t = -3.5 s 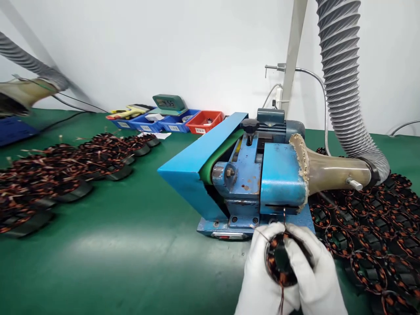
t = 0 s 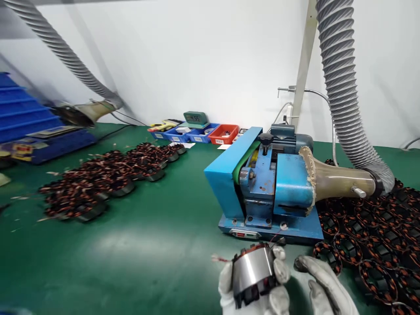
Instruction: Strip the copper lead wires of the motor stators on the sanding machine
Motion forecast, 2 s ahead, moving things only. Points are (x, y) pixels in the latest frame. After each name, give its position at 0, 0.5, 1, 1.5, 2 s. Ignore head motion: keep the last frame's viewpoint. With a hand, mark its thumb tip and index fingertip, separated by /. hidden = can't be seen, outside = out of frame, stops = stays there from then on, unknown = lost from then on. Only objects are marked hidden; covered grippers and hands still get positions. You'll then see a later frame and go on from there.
black motor stator with copper windings: (253, 274) (167, 255) hidden hidden hidden
black motor stator with copper windings: (326, 258) (326, 258) (326, 258) outside (289, 305)
left hand: (227, 263)/(277, 262) (177, 258)/(166, 243) (230, 275)/(224, 247) outside/(284, 274) (295, 314)/(286, 281)

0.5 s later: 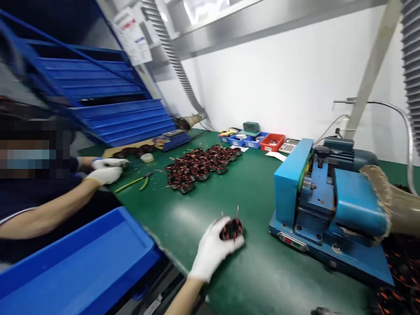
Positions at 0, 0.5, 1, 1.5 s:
black motor stator with copper windings: (387, 302) (387, 302) outside outside
left hand: (238, 237)/(230, 222) (277, 270)/(272, 242) outside/(335, 296) outside/(339, 304)

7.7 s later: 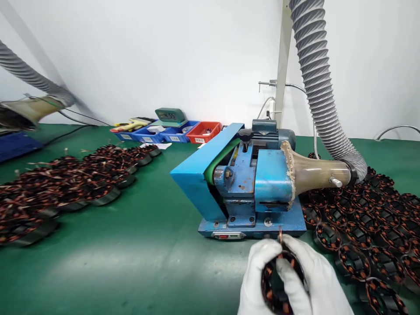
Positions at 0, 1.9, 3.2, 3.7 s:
black motor stator with copper windings: (283, 283) (276, 291) (277, 267) (272, 227)
left hand: (281, 267)/(271, 248) (269, 267)/(273, 265) (282, 272)/(269, 242) (283, 227)/(267, 211)
right hand: (286, 264)/(280, 241) (280, 264)/(277, 236) (276, 252)/(268, 237) (271, 211)/(262, 210)

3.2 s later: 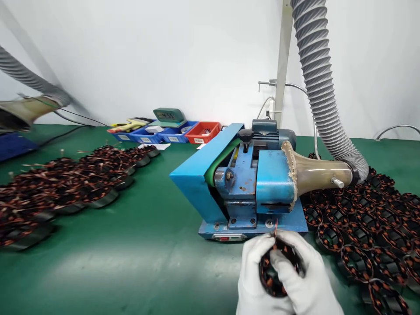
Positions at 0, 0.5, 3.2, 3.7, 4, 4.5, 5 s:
black motor stator with copper windings: (281, 270) (274, 229) hidden (278, 299) (279, 292) (279, 284) (279, 234)
left hand: (285, 275)/(272, 245) (286, 229)/(269, 213) unknown
right hand: (279, 255)/(271, 240) (274, 213)/(264, 212) (338, 241)/(329, 237) outside/(295, 294) (340, 235)/(327, 228) (308, 230)/(304, 222) (280, 221)/(273, 214)

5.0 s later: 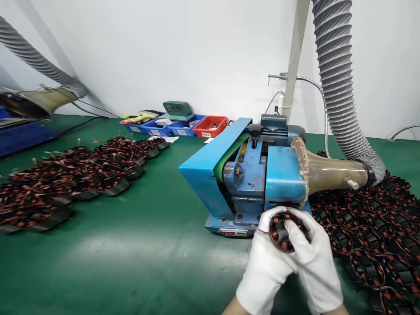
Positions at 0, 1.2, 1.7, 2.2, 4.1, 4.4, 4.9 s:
black motor stator with copper windings: (287, 232) (289, 291) (287, 298) (280, 287) (285, 304) (284, 302) (283, 281)
left hand: (297, 232)/(282, 212) (279, 258)/(285, 252) unknown

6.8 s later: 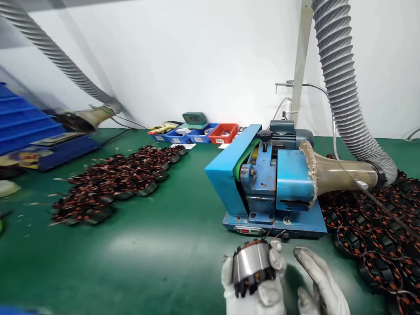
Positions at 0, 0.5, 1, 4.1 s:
black motor stator with copper windings: (381, 272) (381, 272) (309, 290) (318, 297)

